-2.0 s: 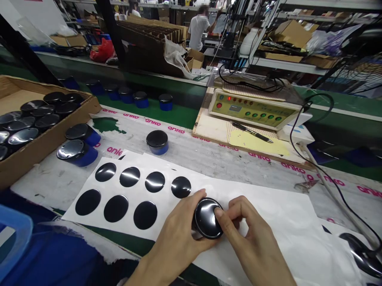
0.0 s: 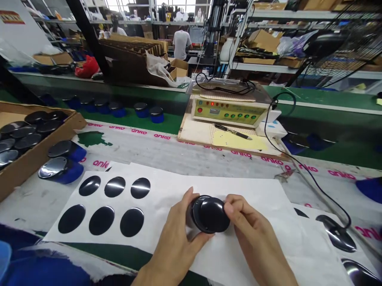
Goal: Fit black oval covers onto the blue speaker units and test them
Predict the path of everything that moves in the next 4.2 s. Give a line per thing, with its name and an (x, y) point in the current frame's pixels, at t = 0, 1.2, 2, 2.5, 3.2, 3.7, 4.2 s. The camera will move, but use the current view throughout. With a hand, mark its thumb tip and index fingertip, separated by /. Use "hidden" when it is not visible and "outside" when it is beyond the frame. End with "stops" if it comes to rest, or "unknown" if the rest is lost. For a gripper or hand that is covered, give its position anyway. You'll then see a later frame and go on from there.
blue speaker unit: (203, 214) (204, 216) (207, 215) (200, 191) (179, 103) hidden hidden
black oval cover: (213, 215) (206, 213) (209, 213) (200, 189) (177, 100) hidden hidden
blue speaker unit: hidden hidden hidden (330, 136) (309, 139) outside outside
left hand: (206, 230)/(192, 191) (207, 227)/(195, 191) (203, 226)/(201, 192) (201, 192)/(204, 178) (191, 95)/(193, 88) (343, 132)/(339, 124) (347, 138)/(345, 125)
right hand: (227, 204)/(232, 221) (215, 204)/(224, 220) (216, 204)/(225, 219) (273, 200)/(292, 224) (301, 139)/(301, 133) outside outside

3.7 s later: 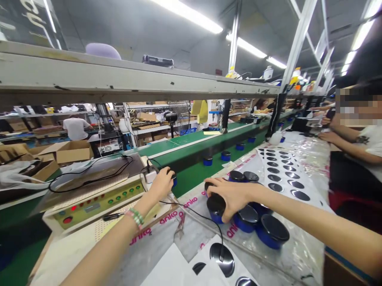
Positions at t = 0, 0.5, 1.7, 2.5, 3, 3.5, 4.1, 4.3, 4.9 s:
white backing sheet of oval covers: (167, 273) (167, 273) (167, 273) outside outside hidden hidden hidden hidden
blue speaker unit: (217, 207) (228, 206) hidden hidden hidden hidden hidden hidden hidden
blue speaker unit: (171, 179) (176, 178) (116, 273) (116, 273) (116, 273) (116, 273) (119, 281) outside outside
black USB test cable: (194, 213) (194, 213) (159, 226) hidden hidden hidden (162, 250) (158, 248) (160, 241)
left hand: (178, 178)/(176, 172) (184, 178)/(181, 170) outside unknown
right hand: (226, 223)/(209, 199) (240, 215)/(213, 200) (143, 284)/(149, 272) unknown

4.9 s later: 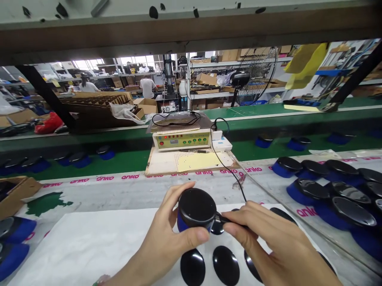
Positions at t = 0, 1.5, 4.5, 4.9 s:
blue speaker unit: (196, 213) (191, 205) (170, 183) (170, 183)
blue speaker unit: hidden hidden (208, 210) (193, 187)
black USB test cable: (236, 179) (234, 184) hidden (253, 163)
left hand: (206, 229)/(193, 185) (187, 214)/(193, 184) (200, 212)/(206, 182) (197, 191)/(197, 173)
right hand: (232, 225)/(228, 233) (238, 231)/(224, 228) unknown

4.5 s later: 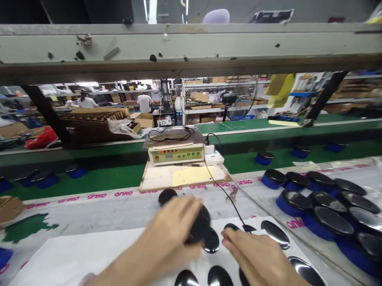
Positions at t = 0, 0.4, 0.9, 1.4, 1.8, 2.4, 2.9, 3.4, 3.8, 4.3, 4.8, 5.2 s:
blue speaker unit: (199, 224) (186, 202) (182, 194) stops
blue speaker unit: (274, 179) (274, 180) (218, 205) (184, 217) (188, 218) (201, 228) (128, 191) (141, 206) stops
blue speaker unit: (264, 158) (264, 158) (264, 158) (264, 158) (264, 158) (264, 158) (264, 158) (224, 147) (178, 212) (169, 217) (180, 227) (193, 235)
black USB test cable: hidden (242, 176) (211, 175) (214, 179) (207, 185) (212, 188) (220, 174) (216, 161) (203, 165) (214, 182) (203, 184) (210, 187)
left hand: (192, 227)/(197, 196) (191, 207)/(190, 188) (232, 226)/(217, 177) (175, 201)/(190, 191) (206, 246)/(192, 190) (197, 248)/(209, 258) (138, 195)/(131, 179) (153, 194)/(157, 177) (179, 192)/(192, 183) (160, 187)/(181, 188) (194, 238)/(195, 204) (191, 251)/(223, 263)

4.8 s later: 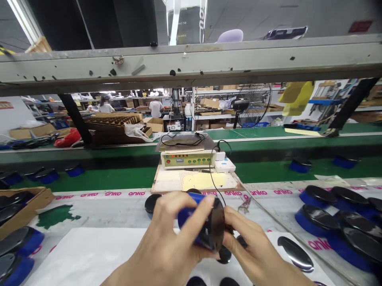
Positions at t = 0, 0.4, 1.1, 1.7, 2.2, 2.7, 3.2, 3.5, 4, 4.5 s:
blue speaker unit: (202, 222) (211, 233) (193, 184) (216, 201) (212, 198) stops
blue speaker unit: (316, 220) (316, 220) (316, 220) (294, 191) (197, 207) (196, 213) (206, 223) (218, 230) (215, 237) (210, 223)
black USB test cable: (217, 188) (224, 193) (261, 191) (250, 186) (246, 185) (237, 183) (220, 191) (222, 192) (237, 196) (237, 175)
left hand: (209, 239)/(212, 205) (207, 250)/(239, 266) (204, 192)/(200, 168) (239, 202)/(242, 189) (186, 188)/(211, 196) (195, 207)/(205, 193) (216, 244)/(224, 217) (211, 253)/(232, 258) (219, 261)/(235, 220) (208, 236)/(214, 210)
right hand: (220, 228)/(219, 237) (226, 246)/(225, 258) (304, 194)/(295, 203) (293, 205)/(310, 203) unknown

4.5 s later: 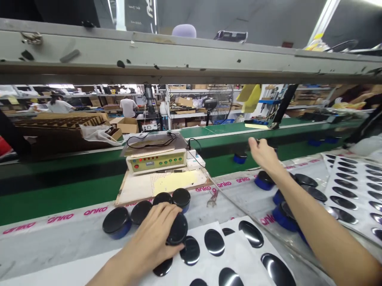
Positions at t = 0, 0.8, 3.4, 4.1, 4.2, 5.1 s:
blue speaker unit: (162, 200) (162, 200) (162, 200) (166, 202) (167, 202) (144, 213)
blue speaker unit: (181, 199) (181, 199) (181, 199) (179, 201) (180, 201) (173, 204)
blue speaker unit: (175, 229) hidden hidden (156, 234) stops
blue speaker unit: (240, 157) (174, 216) (177, 254) (198, 230) stops
black USB test cable: (206, 171) (182, 179) (207, 197) (203, 173) stops
left hand: (176, 242)/(182, 213) (145, 184)/(175, 176) (169, 267)/(168, 221) (171, 203)/(167, 196) (171, 202)/(168, 196) (138, 228)/(153, 200)
right hand: (246, 144)/(249, 146) (185, 198)/(195, 196) (210, 260)/(204, 266) (174, 201)/(178, 196) (175, 200)/(179, 195) (168, 207)/(173, 202)

